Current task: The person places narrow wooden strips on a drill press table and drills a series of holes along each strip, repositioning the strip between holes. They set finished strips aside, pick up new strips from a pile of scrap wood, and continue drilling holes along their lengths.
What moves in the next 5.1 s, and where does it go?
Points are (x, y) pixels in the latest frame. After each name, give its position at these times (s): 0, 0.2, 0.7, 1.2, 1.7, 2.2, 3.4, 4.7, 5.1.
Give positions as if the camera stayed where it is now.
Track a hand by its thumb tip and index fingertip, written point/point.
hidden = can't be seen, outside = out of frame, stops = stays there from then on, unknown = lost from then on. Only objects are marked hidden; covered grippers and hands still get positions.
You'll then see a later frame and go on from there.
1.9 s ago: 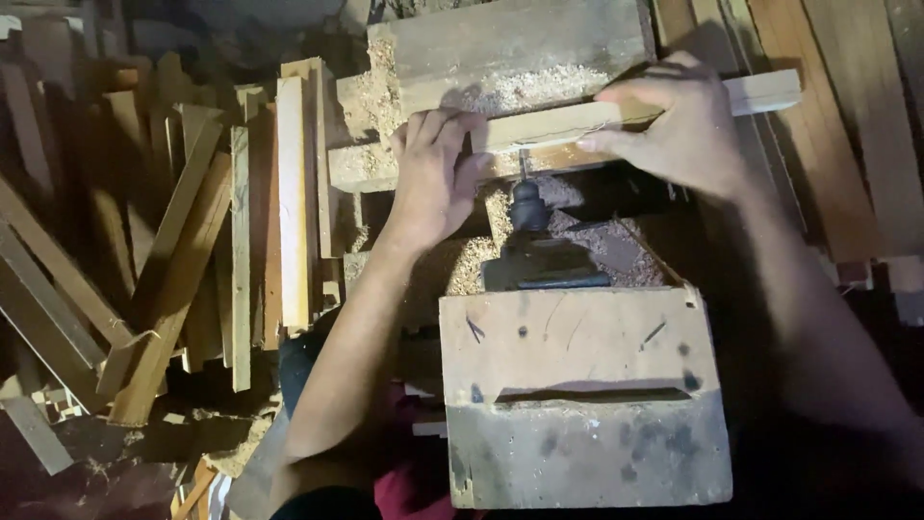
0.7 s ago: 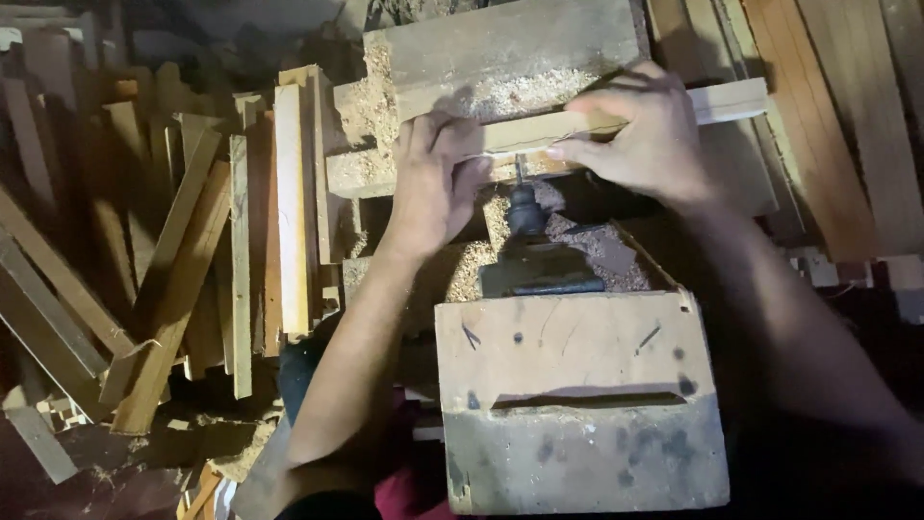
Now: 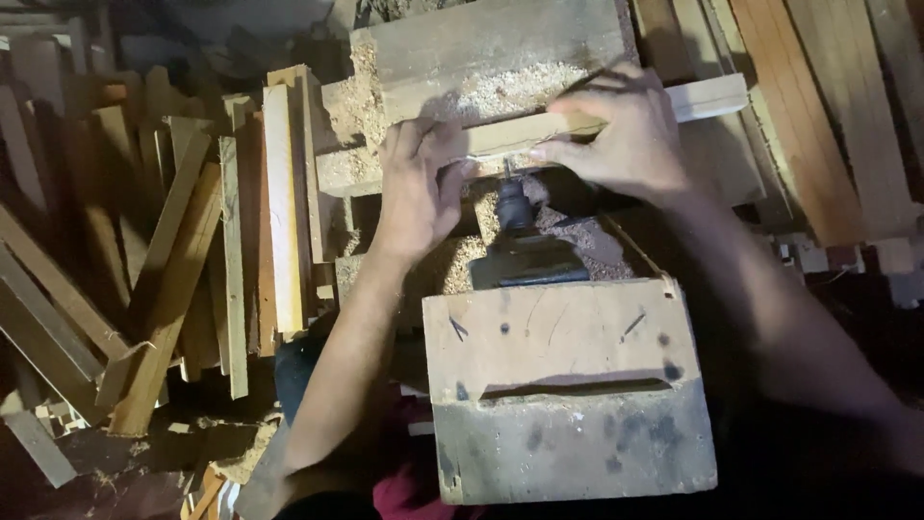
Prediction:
pale tan wooden strip: (595, 118) (596, 128) (567, 115) (565, 123) (541, 122) (525, 126) (499, 131) (474, 136) (467, 140)
left hand: (468, 163)/(453, 133) (464, 171)/(454, 150) (436, 163)/(426, 139) (442, 170)/(425, 149) (458, 155)/(439, 133) (441, 172)/(434, 129) (459, 152)/(446, 124) (459, 154)/(446, 125) (467, 158)/(448, 124)
right hand: (539, 149)/(552, 104) (537, 154)/(552, 115) (569, 140)/(579, 93) (565, 147)/(576, 99) (551, 139)/(558, 91) (565, 137)/(578, 91) (554, 143)/(563, 93) stops

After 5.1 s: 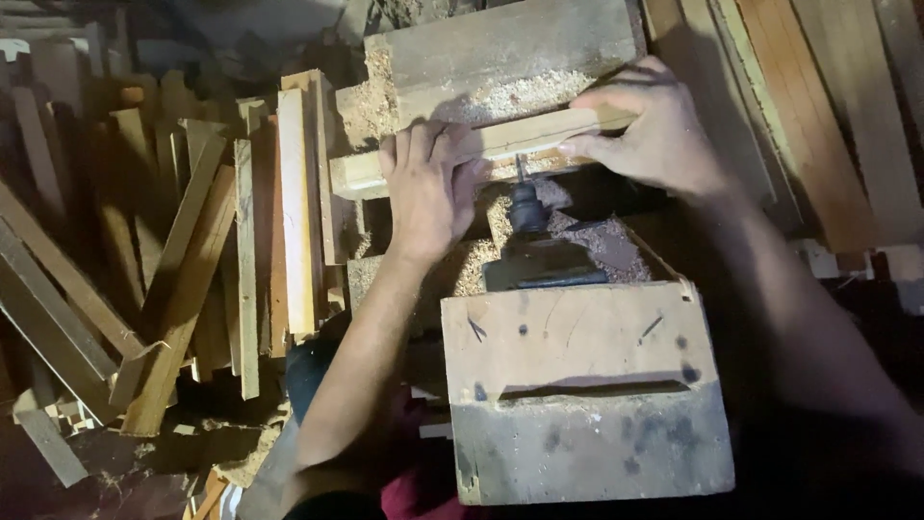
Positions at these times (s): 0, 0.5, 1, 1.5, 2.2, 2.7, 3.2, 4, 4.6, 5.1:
pale tan wooden strip: (481, 146) (479, 147) (467, 146) (466, 152) (443, 149) (445, 157) (421, 154) (409, 164) (388, 160) (395, 164)
left hand: (480, 163)/(462, 130) (478, 175)/(457, 132) (478, 159)/(463, 126) (472, 174)/(459, 141) (477, 157)/(456, 133) (462, 210)/(453, 143) (482, 157)/(458, 123) (473, 166)/(458, 134) (481, 161)/(460, 118) (480, 161)/(460, 132)
right hand: (565, 150)/(571, 103) (569, 149)/(572, 108) (557, 149)/(563, 104) (555, 153)/(560, 113) (551, 147)/(555, 110) (556, 155)/(557, 117) (551, 150)/(548, 108) (546, 156)/(544, 118) (532, 150)/(522, 115) (534, 155)/(525, 118)

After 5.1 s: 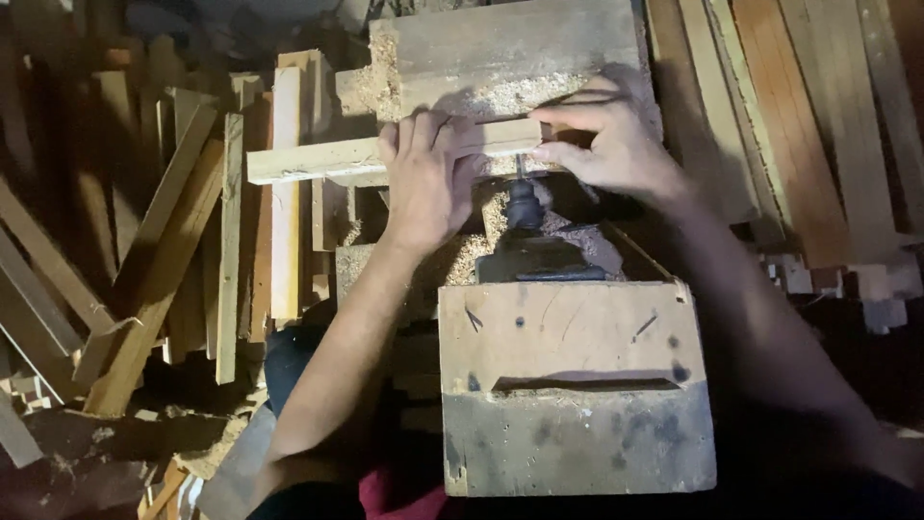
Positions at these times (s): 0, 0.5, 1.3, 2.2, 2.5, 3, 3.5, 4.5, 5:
pale tan wooden strip: (394, 150) (396, 153) (711, 91) hidden hidden hidden hidden hidden hidden
white wooden strip with orange edge: (286, 194) (286, 194) (286, 194) (286, 194) (286, 194) (279, 175) (375, 182) (650, 124) (653, 122)
left hand: (480, 155)/(462, 124) (480, 166)/(467, 139) (650, 99)/(683, 15) (530, 69)/outside (235, 246)/(225, 228) (276, 287)/(248, 272) (270, 299)/(303, 297) (496, 161)/(496, 120) (499, 161)/(495, 129)
right hand: (535, 153)/(529, 115) (537, 155)/(532, 126) (752, 163)/(754, 125) (834, 134)/(850, 93) (513, 179)/(501, 136) (364, 216)/(348, 168) (391, 232)/(317, 166) (557, 153)/(556, 118) (563, 154)/(567, 113)

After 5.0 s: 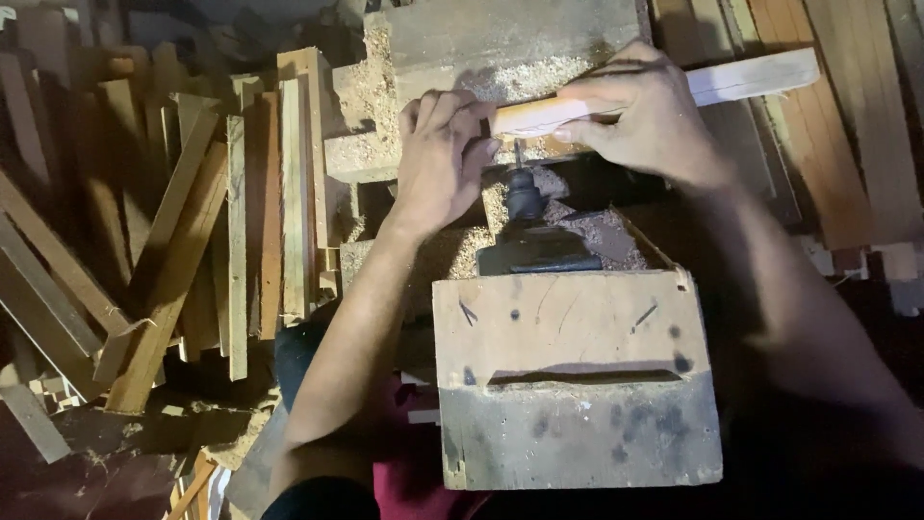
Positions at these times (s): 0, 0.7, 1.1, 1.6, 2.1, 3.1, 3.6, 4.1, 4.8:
white wooden strip with orange edge: (654, 95) (637, 97) (630, 103) (628, 109) (598, 107) (574, 111) (567, 110) (547, 115) (523, 117)
left hand: (496, 144)/(490, 111) (490, 139)/(483, 102) (470, 161)/(473, 112) (481, 151)/(473, 121) (443, 162)/(449, 120) (465, 153)/(454, 121) (445, 167)/(450, 119) (429, 186)/(426, 129) (476, 142)/(456, 109)
right hand: (561, 133)/(563, 90) (543, 131)/(542, 91) (556, 132)/(561, 91) (556, 140)/(558, 98) (578, 133)/(582, 89) (545, 130)/(551, 93) (556, 133)/(560, 84) (576, 132)/(585, 90) (548, 133)/(557, 86)

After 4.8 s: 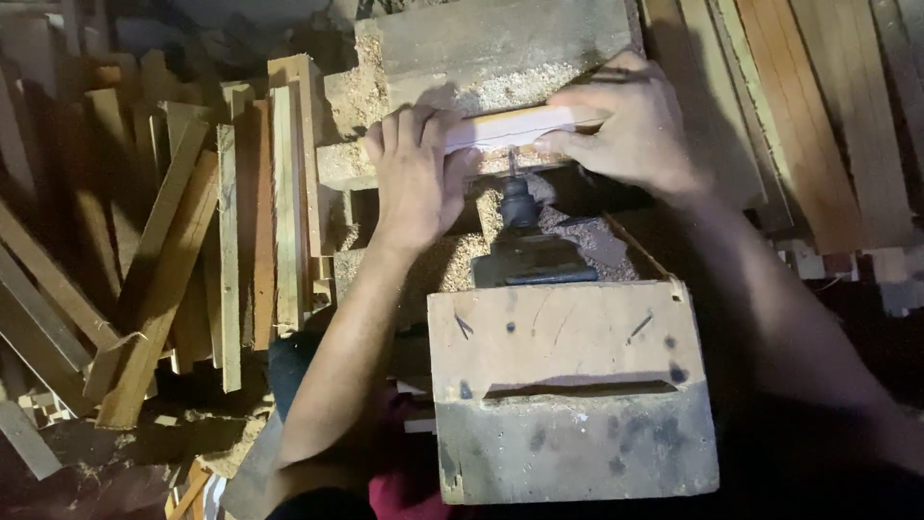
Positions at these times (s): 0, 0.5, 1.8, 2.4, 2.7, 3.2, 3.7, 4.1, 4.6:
white wooden strip with orange edge: (517, 126) (503, 139) (457, 135) (455, 142) (435, 136) (432, 144) (419, 139) (408, 145) (405, 151)
left hand: (470, 152)/(449, 119) (457, 206)/(438, 134) (474, 147)/(452, 119) (470, 156)/(447, 135) (478, 147)/(450, 107) (455, 189)/(437, 128) (443, 167)/(431, 125) (470, 154)/(445, 126) (466, 163)/(450, 125)
right hand: (542, 143)/(551, 96) (544, 154)/(552, 107) (539, 145)/(547, 100) (531, 147)/(537, 106) (548, 138)/(550, 96) (545, 146)/(548, 101) (543, 134)/(541, 92) (530, 142)/(532, 102) (534, 150)/(536, 105)

